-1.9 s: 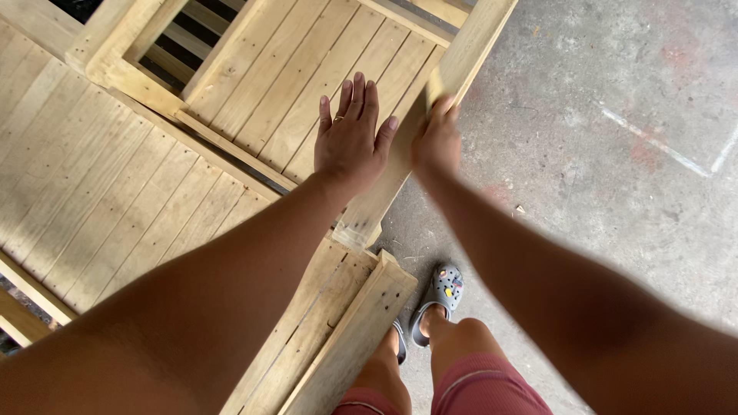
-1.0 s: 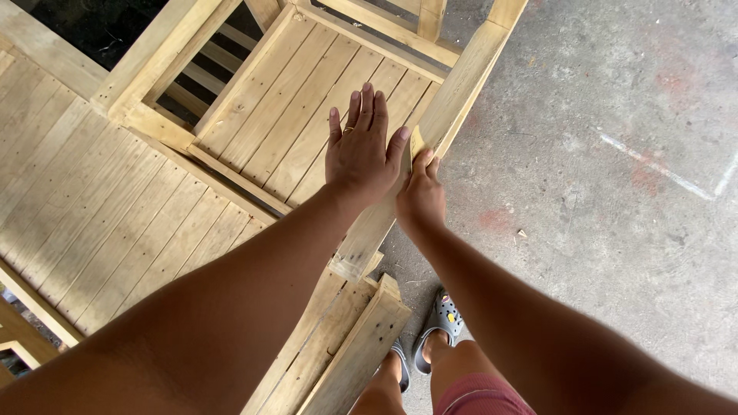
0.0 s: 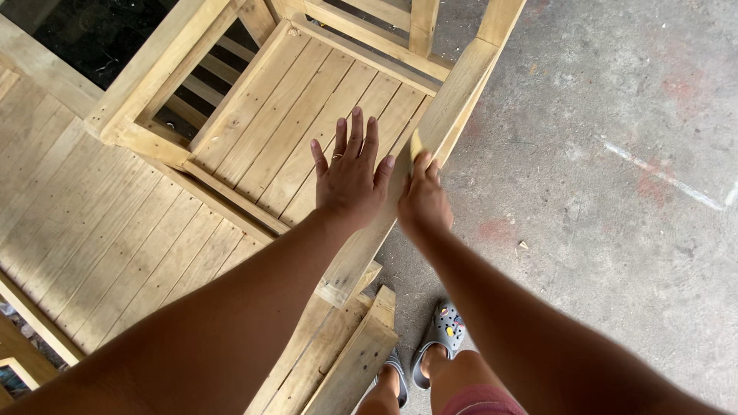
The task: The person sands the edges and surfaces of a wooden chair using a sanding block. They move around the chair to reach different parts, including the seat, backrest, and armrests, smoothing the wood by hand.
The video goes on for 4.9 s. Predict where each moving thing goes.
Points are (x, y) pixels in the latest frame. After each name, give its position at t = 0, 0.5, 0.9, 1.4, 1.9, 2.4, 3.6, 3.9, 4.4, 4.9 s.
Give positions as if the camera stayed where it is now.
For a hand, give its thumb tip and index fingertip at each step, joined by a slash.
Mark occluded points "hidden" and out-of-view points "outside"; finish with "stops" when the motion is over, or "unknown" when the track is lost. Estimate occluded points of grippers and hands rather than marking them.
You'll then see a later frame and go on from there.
sandpaper sheet, black with yellow backing: (416, 148) (419, 124) (436, 103) (429, 52) (464, 60) (450, 89) (401, 170) (487, 87) (453, 123) (444, 123)
left hand: (393, 156)/(371, 116) (393, 150)/(371, 114) (395, 143)/(369, 113) (394, 141)/(371, 117) (392, 137)/(368, 114) (382, 138)/(350, 111) (377, 137)/(340, 110) (376, 140)/(340, 112) (377, 141)/(345, 112) (384, 141)/(352, 112)
right hand: (415, 170)/(434, 147) (409, 141)/(431, 115) (429, 124)/(451, 100) (453, 78)/(451, 49) (450, 82)/(467, 69) (433, 103)/(424, 79) (391, 193)/(373, 189) (465, 108)/(468, 88) (446, 153)/(440, 127) (437, 151)/(432, 127)

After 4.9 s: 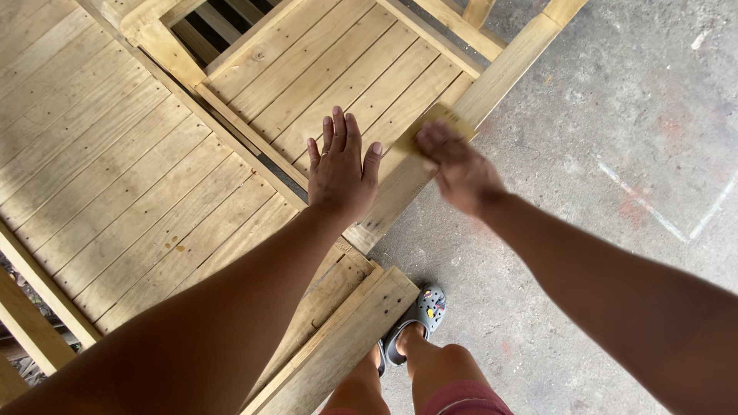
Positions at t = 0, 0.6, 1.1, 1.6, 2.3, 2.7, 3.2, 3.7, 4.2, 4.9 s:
sandpaper sheet, black with yellow backing: (434, 130) (458, 114) (455, 118) (424, 136) (456, 123) (436, 124) (415, 134) (457, 116) (412, 148) (391, 86)
left hand: (379, 145)/(345, 115) (380, 152)/(350, 120) (383, 150)/(352, 118) (384, 147)/(352, 116) (385, 147)/(351, 118) (385, 148)/(351, 117) (386, 146)/(353, 113) (389, 145)/(357, 115) (389, 144)/(357, 111) (374, 48)/(330, 38)
right hand: (428, 156)/(422, 133) (430, 135)/(433, 112) (428, 135)/(429, 111) (421, 150)/(413, 135) (437, 142)/(430, 120) (424, 147)/(422, 122) (411, 162)/(390, 145) (438, 138)/(430, 115) (425, 174)/(390, 156) (394, 114)/(374, 110)

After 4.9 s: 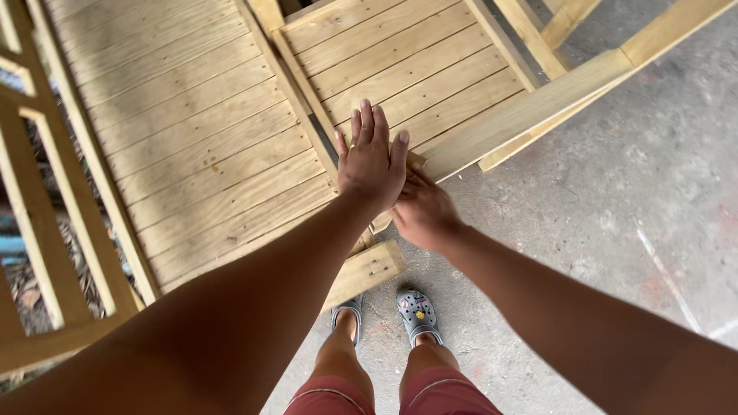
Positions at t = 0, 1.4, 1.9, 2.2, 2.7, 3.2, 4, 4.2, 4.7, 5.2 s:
sandpaper sheet, black with yellow backing: (412, 164) outside outside outside outside outside outside outside outside outside
left hand: (405, 134)/(373, 105) outside outside outside outside outside outside outside outside outside
right hand: (405, 188)/(388, 179) outside outside outside outside outside outside outside outside outside

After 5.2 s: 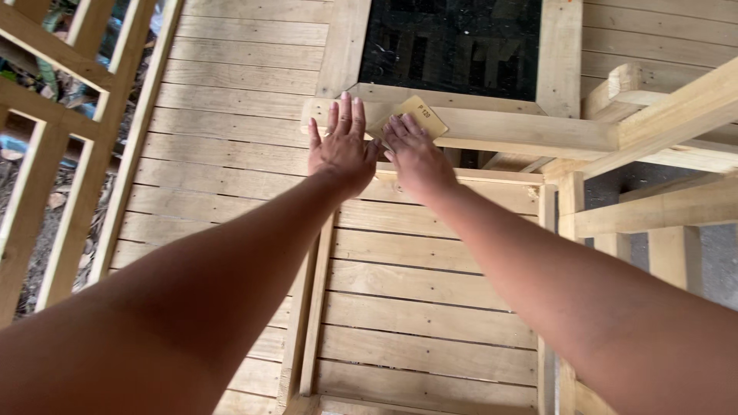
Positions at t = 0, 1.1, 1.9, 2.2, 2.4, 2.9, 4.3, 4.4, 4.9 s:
sandpaper sheet, black with yellow backing: (413, 122) (561, 124) (553, 131) (553, 120) (550, 118) (501, 131) (342, 96) (327, 101) (317, 94)
left hand: (375, 140)/(358, 99) (438, 152)/(451, 98) (431, 163)/(453, 101) (436, 169)/(455, 105) (432, 170)/(455, 105) (445, 145)/(448, 86) (362, 128)/(367, 88) (358, 120)/(356, 79) (350, 104)/(354, 69)
right hand: (415, 155)/(401, 131) (540, 156)/(584, 113) (543, 145)/(560, 111) (554, 142)/(569, 113) (548, 154)/(570, 118) (515, 136)/(521, 103) (492, 101)/(509, 86) (485, 106)/(507, 88) (465, 137)/(518, 81)

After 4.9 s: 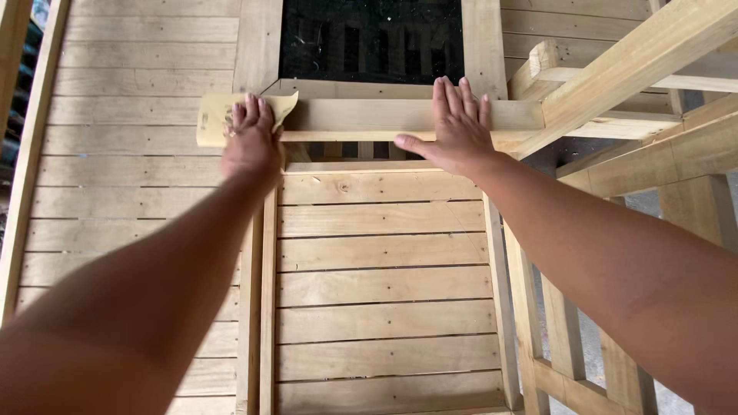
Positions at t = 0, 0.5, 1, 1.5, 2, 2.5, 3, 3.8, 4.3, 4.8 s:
sandpaper sheet, black with yellow backing: (242, 118) (236, 112) (336, 107) (348, 115) (244, 125) (215, 137) (221, 110) (214, 130) (233, 119) (292, 128)
left hand: (279, 122)/(276, 86) (272, 125)/(269, 95) (344, 133)/(351, 98) (352, 139)/(366, 99) (271, 144)/(271, 106) (244, 143)/(234, 109) (246, 139)/(253, 102) (246, 138)/(234, 105) (257, 136)/(258, 101) (316, 152)/(320, 113)
right hand: (399, 138)/(441, 74) (418, 161)/(434, 72) (415, 161)/(431, 69) (412, 164)/(424, 74) (418, 168)/(430, 78) (419, 169)/(430, 79) (419, 166)/(434, 76) (381, 180)/(385, 96) (382, 178)/(387, 94) (386, 171)/(388, 92)

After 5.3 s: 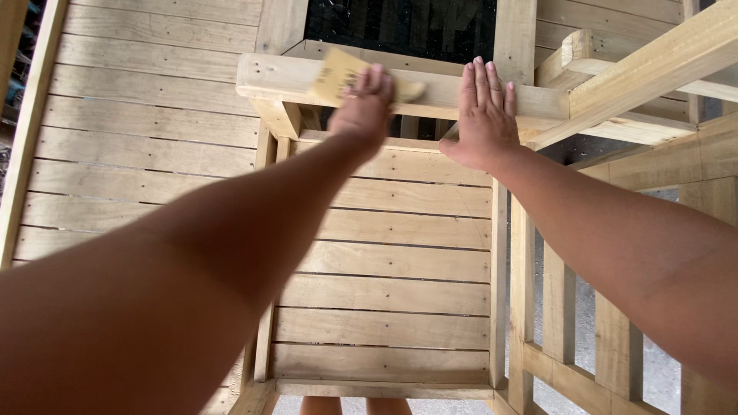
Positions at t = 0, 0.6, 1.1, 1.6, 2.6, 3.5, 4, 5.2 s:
sandpaper sheet, black with yellow backing: (361, 83) (388, 74) (276, 81) (213, 85) (373, 94) (219, 85) (205, 65) (207, 70)
left hand: (364, 123)/(393, 85) (398, 101)/(420, 60) (299, 99)/(307, 61) (242, 95)/(235, 65) (381, 122)/(398, 84) (243, 73)/(228, 54) (213, 75)/(217, 100) (218, 89)/(224, 109)
right hand: (443, 144)/(472, 64) (445, 149)/(471, 62) (442, 150)/(465, 64) (433, 158)/(450, 77) (425, 151)/(445, 72) (327, 148)/(340, 58) (321, 161)/(338, 75) (322, 161)/(339, 75)

